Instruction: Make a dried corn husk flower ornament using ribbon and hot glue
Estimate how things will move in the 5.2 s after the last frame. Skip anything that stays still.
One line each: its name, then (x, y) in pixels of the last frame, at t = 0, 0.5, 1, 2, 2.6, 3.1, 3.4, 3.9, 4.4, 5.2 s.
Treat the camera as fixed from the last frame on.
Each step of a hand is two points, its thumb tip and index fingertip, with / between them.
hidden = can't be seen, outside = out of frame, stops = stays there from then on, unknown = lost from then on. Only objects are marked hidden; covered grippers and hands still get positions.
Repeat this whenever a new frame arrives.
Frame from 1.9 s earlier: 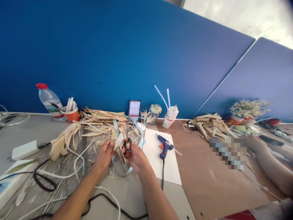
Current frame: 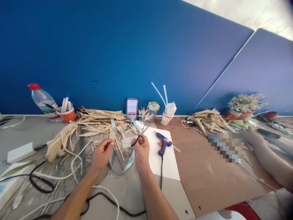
black-handled scissors: (139, 139) (133, 141) (127, 145) (119, 152) (116, 159) (115, 160) (115, 159) (116, 159) stops
wide pale corn husk piece: (126, 143) (120, 143) (116, 141) hidden (101, 139) (104, 139) stops
left hand: (114, 143)/(115, 144) (120, 144)/(118, 148) (121, 145)/(120, 145) unknown
right hand: (133, 138)/(138, 134) (127, 141)/(131, 137) (122, 145)/(126, 138) (117, 153)/(117, 148) (115, 161)/(116, 157) (113, 163)/(114, 160) (112, 163)/(113, 161) (113, 161)/(113, 158) stops

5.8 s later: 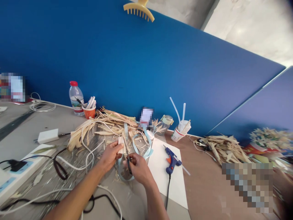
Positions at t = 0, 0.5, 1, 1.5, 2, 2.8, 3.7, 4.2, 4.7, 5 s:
black-handled scissors: (128, 161) (129, 161) (130, 161) (129, 164) (129, 161) (142, 150) (141, 150) (136, 157) (134, 161) (134, 161)
wide pale corn husk piece: (121, 144) (122, 145) (123, 146) (121, 147) (118, 149) (123, 157) (114, 150) (110, 147) (105, 145) (105, 145)
left hand: (126, 144)/(125, 144) (127, 145)/(125, 145) (124, 144)/(126, 145) (122, 147)/(123, 149) (124, 145)/(122, 149) (136, 157)/(130, 163) unknown
right hand: (125, 162)/(125, 160) (125, 162)/(125, 160) (129, 160)/(124, 162) (134, 159)/(120, 166) (136, 157)/(123, 162) (137, 151)/(141, 144) (136, 151)/(140, 145) (133, 157)/(132, 150) (132, 163)/(130, 164) (131, 164)/(130, 164)

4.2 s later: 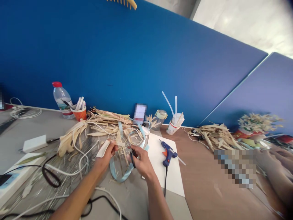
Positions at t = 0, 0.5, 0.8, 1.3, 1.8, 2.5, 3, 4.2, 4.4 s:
black-handled scissors: (131, 155) (130, 159) (130, 160) (131, 161) (131, 161) (131, 162) (135, 165) (134, 168) (134, 168)
left hand: (116, 141)/(116, 147) (114, 139)/(111, 141) (114, 139)/(111, 142) (114, 139)/(113, 144) (113, 139)/(114, 143) (112, 139)/(111, 145) unknown
right hand: (128, 155)/(127, 149) (128, 162)/(126, 162) (127, 163)/(126, 163) (126, 163)/(124, 162) (126, 163)/(124, 162) (126, 165)/(125, 163) (131, 169)/(129, 165) (130, 171)/(127, 170) (130, 171)/(128, 170)

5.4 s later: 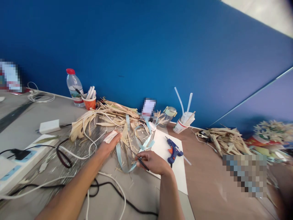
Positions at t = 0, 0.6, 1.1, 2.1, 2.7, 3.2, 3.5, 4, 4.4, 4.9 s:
black-handled scissors: (141, 161) (140, 161) (141, 161) (139, 161) (139, 161) (139, 161) (139, 161) (140, 164) (143, 160) (143, 148)
right hand: (137, 164)/(134, 163) (137, 165)/(134, 162) (136, 164)/(134, 163) (135, 163)/(133, 164) (135, 162)/(132, 164) (135, 163)/(132, 164) (135, 164)/(133, 165) (134, 168)/(132, 166) (137, 162)/(136, 162) (140, 147)/(139, 145)

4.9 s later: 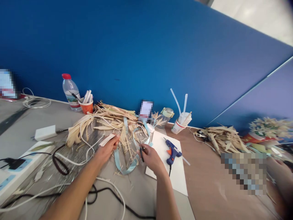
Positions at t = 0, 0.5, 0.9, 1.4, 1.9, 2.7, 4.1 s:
wide pale corn husk piece: (107, 140) (108, 140) (110, 141) (111, 143) (112, 143) (115, 144) (114, 149)
light blue ribbon: (128, 171) (132, 170) (133, 172) (132, 173) (132, 167) stops
narrow corn husk strip: hidden hidden hidden hidden hidden (143, 140) (133, 149)
left hand: (121, 135)/(117, 142) (122, 136)/(119, 141) (124, 137)/(121, 140) (125, 139)/(124, 142) (125, 139)/(124, 142) (128, 144)/(129, 143) (131, 152)/(132, 151)
right hand: (138, 150)/(137, 147) (144, 151)/(145, 144) (145, 152)/(147, 147) (140, 152)/(142, 146) (138, 141)/(136, 139) (142, 140)/(141, 145) (139, 148)/(135, 151)

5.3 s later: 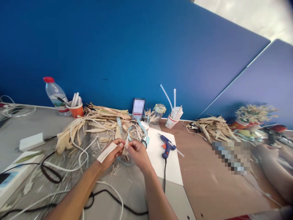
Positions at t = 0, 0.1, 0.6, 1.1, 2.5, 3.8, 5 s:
wide pale corn husk piece: (107, 153) (107, 153) (107, 151) (107, 151) (104, 148) (102, 146) (108, 151)
narrow corn husk strip: (126, 147) (124, 150) (123, 154) (122, 155) (121, 149) (122, 149) (125, 149)
left hand: (123, 143)/(125, 144) (124, 145)/(125, 145) (124, 145)/(121, 148) (125, 147)/(121, 149) (122, 142)/(116, 148) (118, 139)/(113, 145) (125, 146)/(123, 148)
right hand: (127, 145)/(128, 150) (125, 147)/(126, 152) (124, 149)/(126, 150) (125, 151)/(126, 152) (125, 147)/(125, 148) (128, 149)/(130, 151) (126, 144)/(127, 149)

